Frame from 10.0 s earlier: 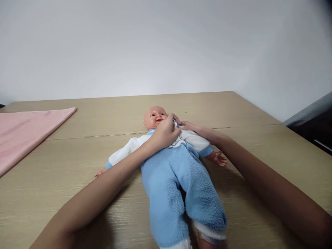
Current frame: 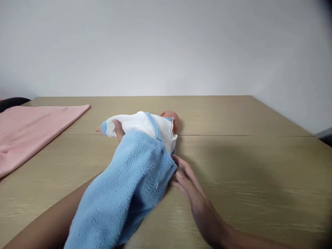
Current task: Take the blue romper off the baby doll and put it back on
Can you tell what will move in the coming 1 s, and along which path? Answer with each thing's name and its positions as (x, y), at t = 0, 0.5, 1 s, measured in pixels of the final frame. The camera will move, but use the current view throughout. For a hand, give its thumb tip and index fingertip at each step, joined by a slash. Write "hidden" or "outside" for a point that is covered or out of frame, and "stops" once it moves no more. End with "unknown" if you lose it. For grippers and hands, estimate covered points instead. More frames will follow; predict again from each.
baby doll: (141, 151) (153, 154) (166, 167)
blue fleece romper: (130, 181) (142, 191) (162, 202)
right hand: (178, 169)/(172, 157) (193, 154)/(169, 151) (200, 139)/(171, 147)

